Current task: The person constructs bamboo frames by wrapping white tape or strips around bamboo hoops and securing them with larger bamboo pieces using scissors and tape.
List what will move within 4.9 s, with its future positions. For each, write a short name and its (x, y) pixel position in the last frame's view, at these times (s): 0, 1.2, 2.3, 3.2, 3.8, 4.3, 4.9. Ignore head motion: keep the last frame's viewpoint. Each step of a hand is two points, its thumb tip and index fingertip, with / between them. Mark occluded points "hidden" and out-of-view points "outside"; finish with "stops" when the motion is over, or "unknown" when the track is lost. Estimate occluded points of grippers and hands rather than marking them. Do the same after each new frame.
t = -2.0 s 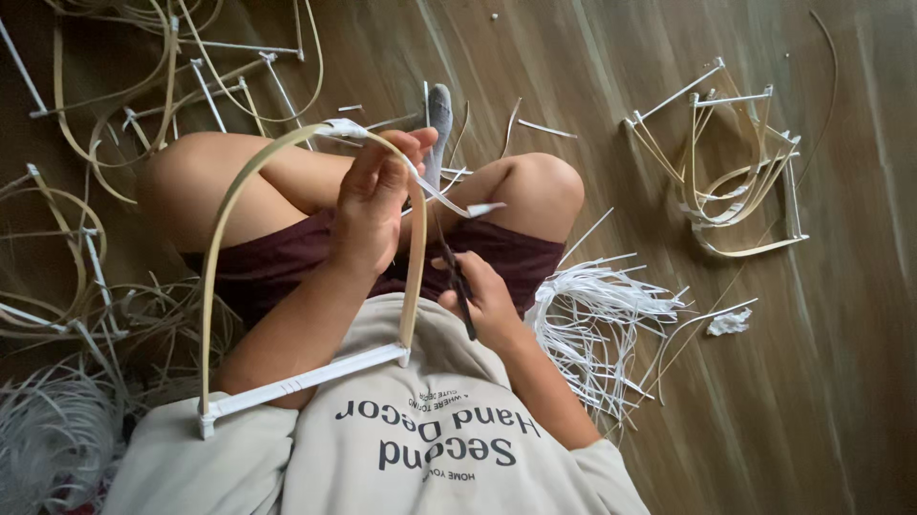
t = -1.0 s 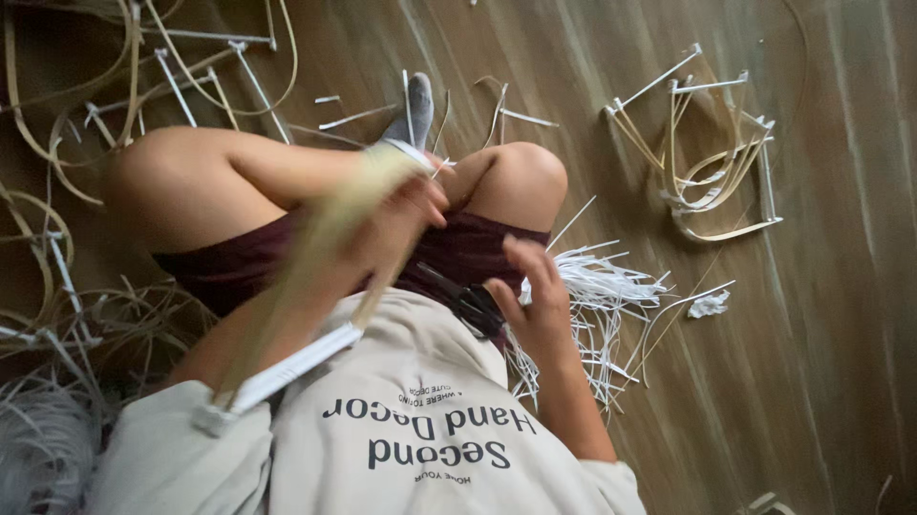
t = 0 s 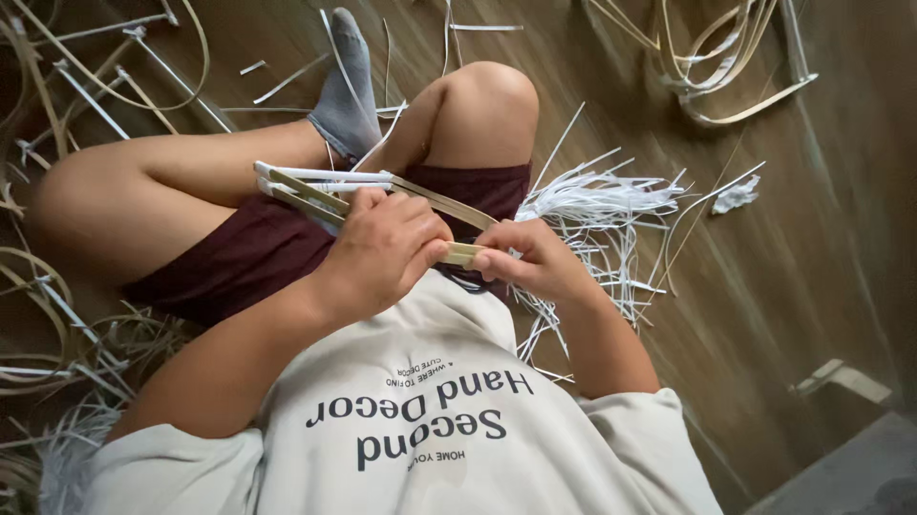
bamboo hoop frame with white bindings: (375, 215) (394, 212) (401, 191) (391, 190) (380, 198) (380, 203) (363, 190)
white binding strip: hidden hidden hidden hidden (449, 244) (507, 175) (633, 210)
left hand: (446, 250)/(440, 247) (464, 252)/(472, 227) (476, 203)/(472, 176) (480, 209)/(476, 178) (464, 213)/(483, 179) (470, 217)/(485, 189) (430, 182)/(428, 151)
right hand: (476, 260)/(476, 266) (499, 254)/(499, 262) (525, 240)/(535, 248) (521, 296)/(519, 292) (500, 195)/(504, 181) (544, 182)/(540, 165) (778, 211)/(760, 199)

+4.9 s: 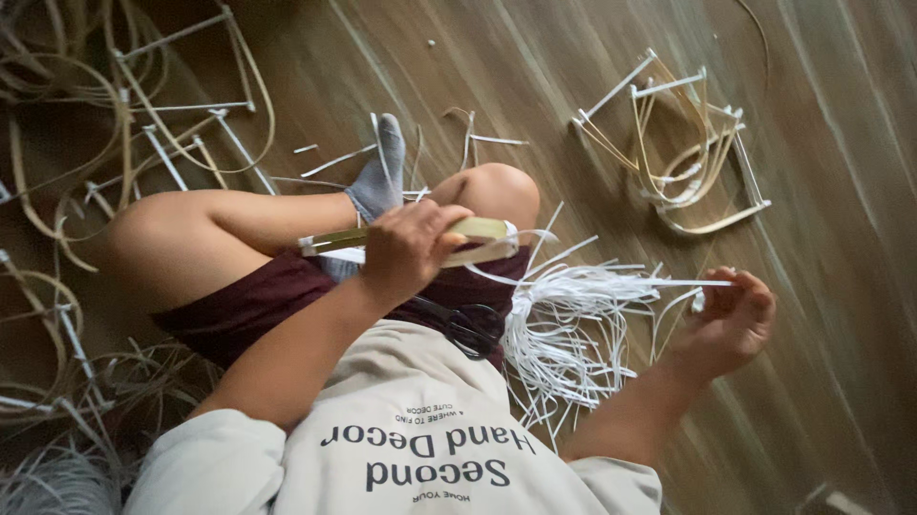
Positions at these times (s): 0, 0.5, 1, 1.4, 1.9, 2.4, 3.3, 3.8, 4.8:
bamboo hoop frame with white bindings: (413, 240) (423, 246) (419, 246) (419, 245) (426, 248) (430, 246) (420, 260) (399, 252) (403, 258)
white binding strip: (630, 282) (476, 286) (464, 285) (456, 284) (492, 249) (493, 198) (496, 262) (492, 227) (481, 246)
left hand: (466, 239)/(467, 215) (474, 248)/(477, 220) (477, 247)/(477, 221) (472, 247)/(482, 220) (487, 255)/(491, 232) (482, 249)/(490, 223) (494, 283)/(493, 254) (468, 245)/(469, 222) (482, 273)/(470, 251)
right hand: (751, 288)/(736, 278) (482, 244)/(472, 229) (480, 246)/(479, 222) (481, 274)/(470, 275) (497, 212)/(491, 212) (462, 254)/(481, 218) (503, 219)/(490, 227) (538, 278)/(503, 277) (489, 206)/(477, 218)

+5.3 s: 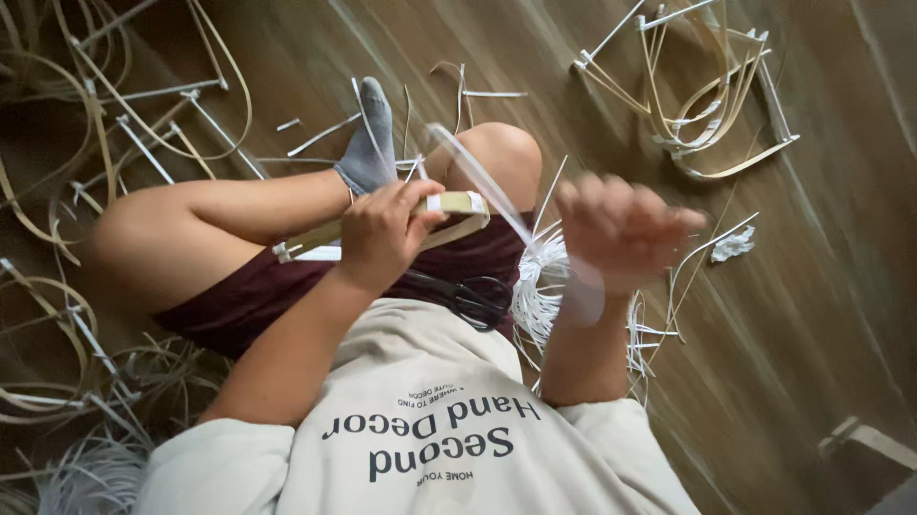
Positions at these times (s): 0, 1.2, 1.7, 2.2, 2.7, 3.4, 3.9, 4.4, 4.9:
bamboo hoop frame with white bindings: (381, 229) (396, 235) (378, 218) (446, 308) (480, 328) (494, 328) (494, 340) (488, 344) (495, 325)
white binding strip: (494, 193) (474, 235) (467, 223) (559, 280) (495, 257) (500, 276) (505, 274) (488, 278) (464, 277)
left hand: (446, 220)/(442, 198) (464, 242)/(466, 219) (266, 101)/(281, 102) (405, 186)/(425, 177) (428, 190)/(458, 207) (431, 196)/(455, 215) (431, 204)/(457, 223) (432, 197)/(469, 210) (421, 190)/(458, 204)
right hand: (637, 202)/(595, 200) (486, 182)/(466, 204) (567, 301)/(559, 302) (806, 352)/(776, 302) (493, 225)/(498, 207) (458, 216)/(457, 208) (455, 229)/(462, 217) (458, 265)/(460, 247) (434, 239)/(438, 226)

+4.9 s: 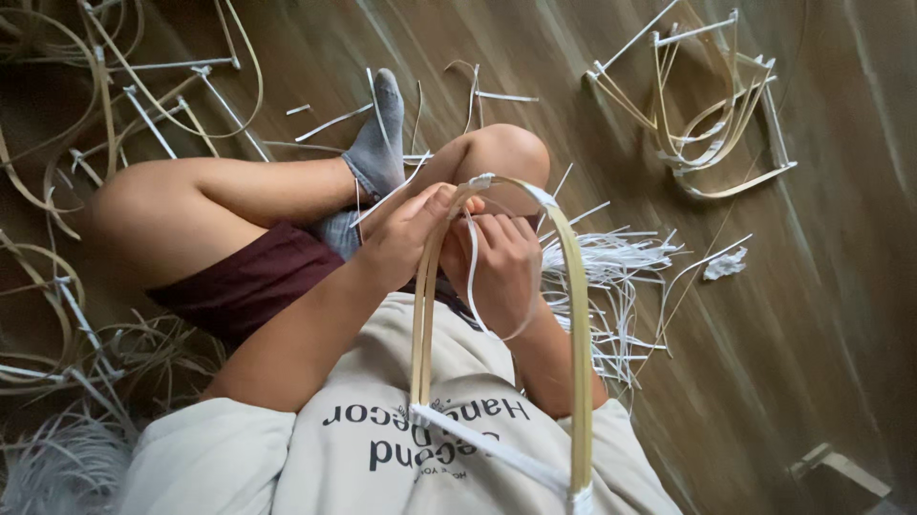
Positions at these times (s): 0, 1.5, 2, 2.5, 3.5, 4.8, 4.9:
bamboo hoop frame with white bindings: (502, 329) (413, 348) (417, 346) (276, 253) (293, 269) (611, 109) (611, 109)
black scissors: hidden hidden hidden (462, 291) (466, 258) (491, 309) (491, 309)
white binding strip: (476, 279) (513, 235) (525, 220) (445, 198) (373, 149) (423, 224) (407, 219)
left hand: (440, 190)/(474, 208) (429, 219)/(471, 226) (435, 238)/(465, 221) (312, 128)/(330, 107) (348, 162)/(359, 136) (441, 189)/(450, 186) (408, 167)/(408, 155)
right hand: (449, 240)/(455, 226) (494, 319)/(479, 317) (528, 307)/(521, 322) (479, 312)/(482, 287) (466, 280)/(471, 264) (438, 224)/(430, 208) (437, 219)/(426, 208)

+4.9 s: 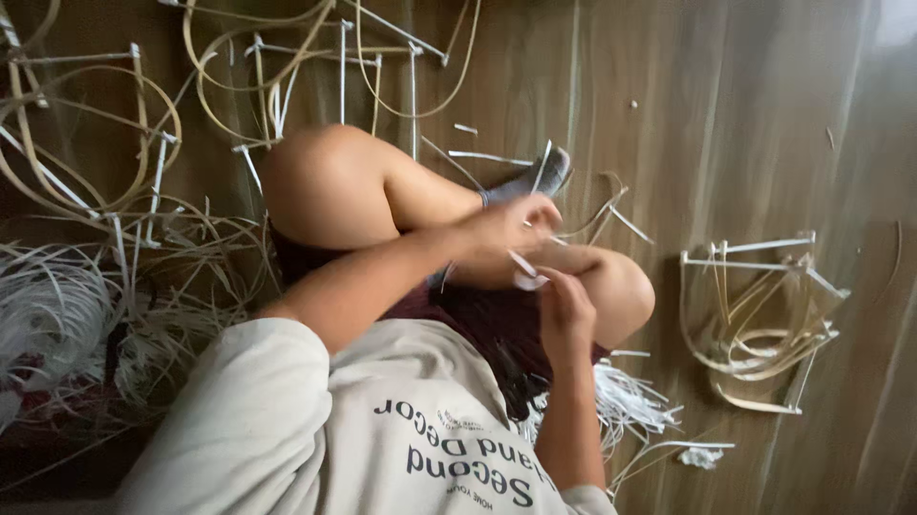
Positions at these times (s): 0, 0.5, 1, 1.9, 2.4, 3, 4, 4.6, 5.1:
white binding strip: (527, 272) (575, 250) (572, 260) (570, 257) (633, 181) stops
bamboo hoop frame with white crossbars: (415, 43) (415, 43) outside outside (622, 154) (600, 136) (524, 126) (558, 170) (558, 156)
left hand: (546, 229)/(548, 219) (461, 116)/(455, 101) (461, 58)/outside (422, 38)/outside (520, 220)/(544, 202) (536, 234)/(565, 203) (535, 177)/(555, 146) (547, 200)/(555, 208) (550, 169)/(561, 176)
right hand: (543, 287)/(543, 273) (545, 322)/(552, 298) (548, 319)/(549, 302) (539, 316)/(553, 291) (659, 190)/(655, 154) (566, 222)/(569, 214) (508, 240)/(510, 230) (581, 162)/(586, 136) (597, 141)/(601, 123)

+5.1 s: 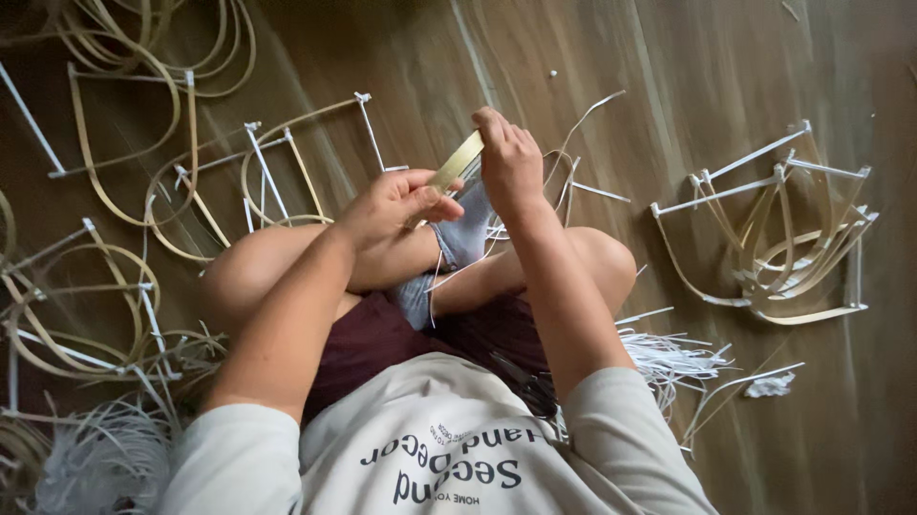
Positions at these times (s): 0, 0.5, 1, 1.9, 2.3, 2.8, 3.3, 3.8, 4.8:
bamboo hoop frame with white crossbars: (458, 164) (463, 161) (462, 161) (652, 367) (642, 383) (647, 384) (678, 377) stops
bundle of white strips: (666, 365) (666, 365) (666, 365) (666, 365) (666, 365) (666, 365) (666, 365) (666, 365) (727, 402)
left hand: (441, 191)/(461, 187) (451, 191)/(469, 194) (450, 187)/(466, 197) (638, 375)/(609, 387) (633, 396)/(647, 374) (639, 391)/(666, 376) (658, 388)/(685, 381) stops
right hand: (487, 135)/(480, 118) (482, 127)/(477, 111) (488, 130)/(480, 114) (680, 383)/(718, 353) (653, 401)/(670, 374) (652, 399)/(680, 368) (635, 329)/(638, 321) (592, 306)/(602, 298) (864, 407)/outside

